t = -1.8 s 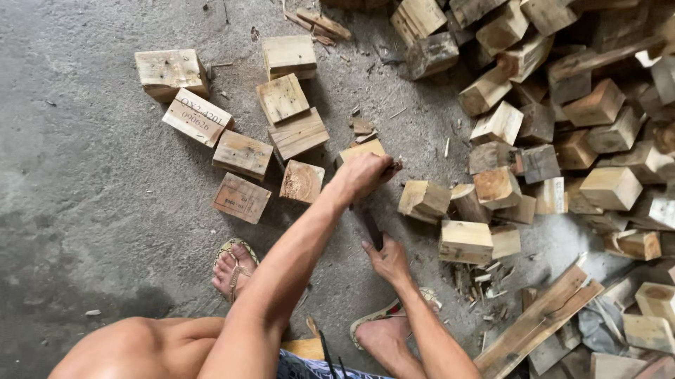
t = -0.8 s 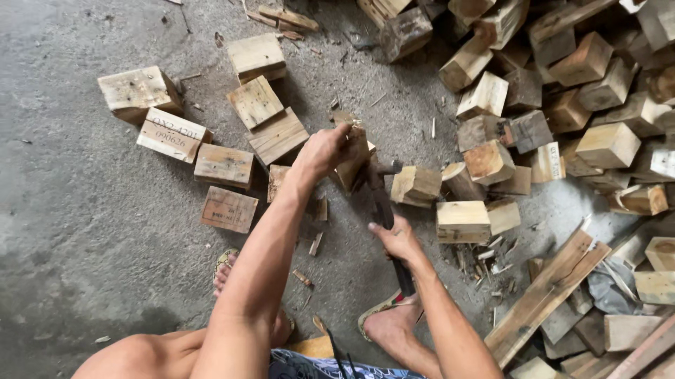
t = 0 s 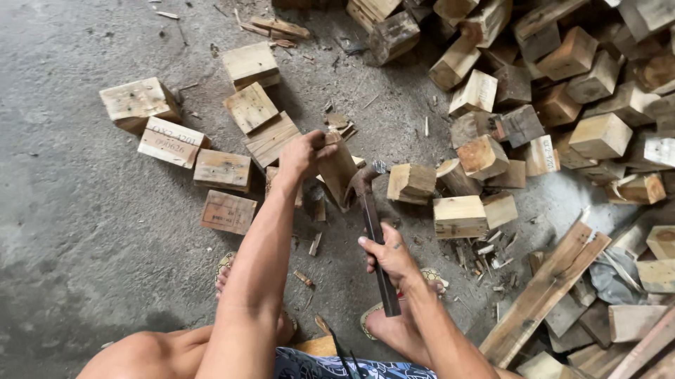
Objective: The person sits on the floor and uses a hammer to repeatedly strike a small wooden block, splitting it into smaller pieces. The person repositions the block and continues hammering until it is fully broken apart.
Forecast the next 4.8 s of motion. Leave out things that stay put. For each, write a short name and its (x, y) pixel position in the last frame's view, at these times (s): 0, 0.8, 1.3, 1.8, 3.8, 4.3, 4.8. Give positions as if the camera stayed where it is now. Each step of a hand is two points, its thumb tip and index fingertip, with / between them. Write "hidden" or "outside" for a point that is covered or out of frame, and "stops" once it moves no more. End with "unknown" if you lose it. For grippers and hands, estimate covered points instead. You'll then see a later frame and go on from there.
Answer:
claw hammer: (372, 221) (382, 213) (381, 209) hidden hidden hidden hidden
left hand: (336, 149)/(327, 139) (330, 147)/(321, 144) (342, 150)/(327, 143) (336, 130)/(338, 132) unknown
right hand: (359, 241)/(366, 237) (369, 233)/(373, 226) (371, 226)/(379, 219) unknown

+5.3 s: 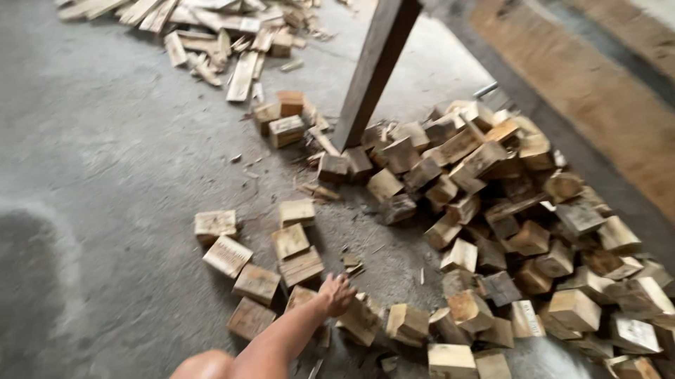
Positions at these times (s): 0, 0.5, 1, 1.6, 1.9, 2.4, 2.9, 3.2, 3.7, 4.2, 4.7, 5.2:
wooden block with nailed slat: (359, 319) (359, 316) (362, 326) (358, 328) stops
flat rusty pry bar: outside outside outside (450, 362) (422, 328) (433, 336) (439, 344) (443, 366) (422, 344) (418, 371) (416, 378) outside
left hand: (353, 305)/(360, 287) (353, 294)/(350, 287) (347, 316)/(346, 313) (349, 318)/(336, 313) (347, 318)/(336, 314) (349, 312)/(339, 319) (346, 309)/(337, 312) (351, 301)/(339, 312) (345, 303)/(337, 306) (346, 301)/(336, 307) (346, 302)/(338, 308) (339, 302)/(334, 307)

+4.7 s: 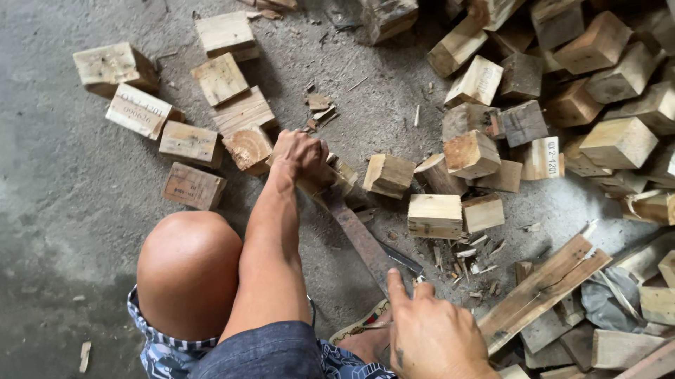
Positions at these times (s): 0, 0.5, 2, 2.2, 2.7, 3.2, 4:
claw hammer: (394, 255) (394, 255) (394, 255) (394, 255) (394, 255) (394, 255) (381, 241)
wooden block with nailed slat: (327, 179) (328, 179) (343, 190) (350, 182) (336, 187) (341, 184) (339, 160)
flat rusty pry bar: (367, 244) (397, 240) (146, 313) (158, 328) (425, 267) (462, 259) (410, 271)
left hand: (316, 150)/(306, 157) (308, 149)/(304, 155) (324, 189)/(319, 192) (325, 184)/(320, 186) (322, 223)/(307, 188) (321, 229)/(310, 174) (332, 180)/(319, 157)
right hand: (407, 326)/(400, 272) (401, 326)/(395, 280) (450, 259)/(448, 245) (444, 303)/(445, 272) (514, 329)/(536, 293) (475, 298)/(495, 278) (382, 247)/(394, 239)

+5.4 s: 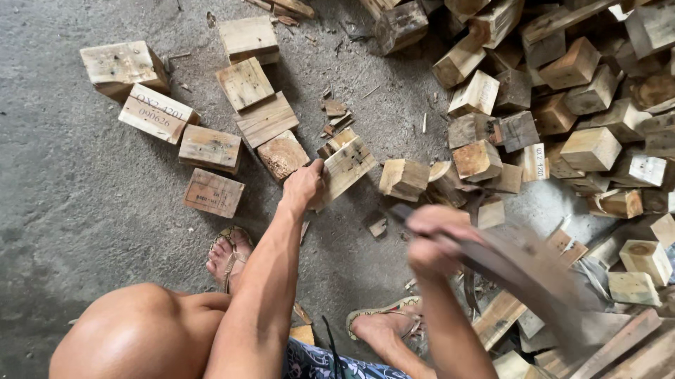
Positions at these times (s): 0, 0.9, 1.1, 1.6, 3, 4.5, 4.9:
claw hammer: (496, 268) (396, 197) (403, 199) (444, 205) (412, 214) (400, 229) (514, 202)
wooden block with nailed slat: (344, 165) (350, 174) (358, 177) (360, 179) (371, 185) (351, 162) (352, 173)
left hand: (320, 177)/(319, 172) (329, 172)/(331, 170) (335, 174)/(337, 174) (332, 174)/(339, 173) (346, 206)/(338, 180) (339, 183)/(321, 174) (322, 203)/(317, 176)
right hand: (425, 224)/(424, 210) (388, 201)/(396, 204) (390, 211)/(400, 216) (412, 204)/(419, 205) (402, 225)/(410, 230) (396, 234)/(402, 243) (453, 207)/(444, 201)

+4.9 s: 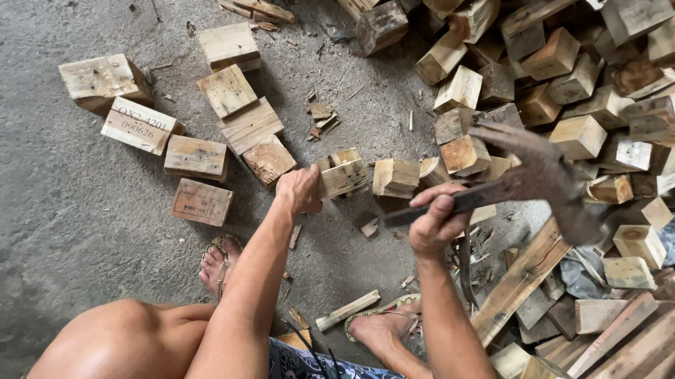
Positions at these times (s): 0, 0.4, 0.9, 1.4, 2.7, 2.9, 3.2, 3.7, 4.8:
claw hammer: (496, 193) (380, 186) (435, 193) (414, 209) (578, 277) (577, 292) (375, 202) (388, 187) (540, 244)
wooden block with nailed slat: (341, 174) (340, 171) (353, 209) (345, 233) (339, 184) (340, 183) (342, 182) (344, 185) (349, 184)
left hand: (312, 205)/(306, 179) (316, 204)/(308, 180) (314, 226)/(321, 214) (305, 244)/(316, 232) (309, 214)/(311, 183) (307, 207)/(311, 180) (310, 207)/(314, 183) (312, 205)/(316, 185) (320, 204)/(316, 175)
right hand: (438, 201)/(430, 196) (371, 199)/(376, 202) (422, 200)/(419, 209) (405, 214)/(402, 227) (544, 276)/(534, 247) (530, 273)/(530, 241) (364, 216)/(373, 219) (381, 201)/(387, 199) (465, 231)/(464, 224)

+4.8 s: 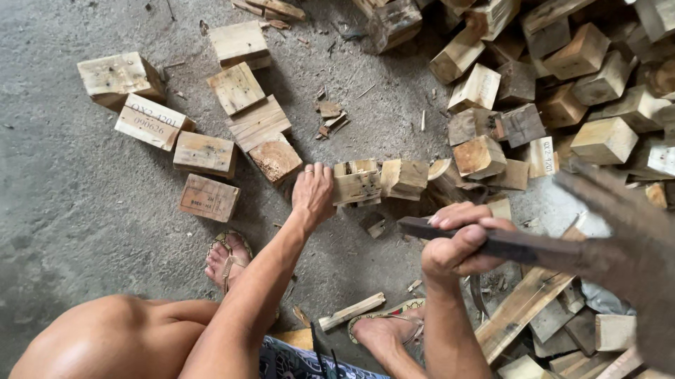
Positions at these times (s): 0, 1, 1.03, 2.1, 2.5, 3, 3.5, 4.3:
claw hammer: (548, 253) (396, 195) (396, 192) (404, 197) (411, 189) (452, 194) (375, 213) (406, 208)
wooden block with nailed slat: (356, 183) (361, 170) (358, 170) (363, 179) (362, 181) (372, 187) (356, 184) (374, 182)
left hand: (327, 203)/(323, 173) (332, 189)/(326, 171) (332, 189)/(326, 172) (333, 194)/(332, 175) (329, 190)/(328, 174) (345, 203)/(340, 182) (337, 202)/(332, 187) (348, 204)/(343, 180)
right hand: (467, 236)/(468, 229) (380, 204)/(391, 207) (381, 204)/(390, 208) (390, 212)/(402, 217) (405, 209)/(414, 214) (434, 212)/(427, 218) (361, 223)/(372, 223) (391, 215)/(409, 213)

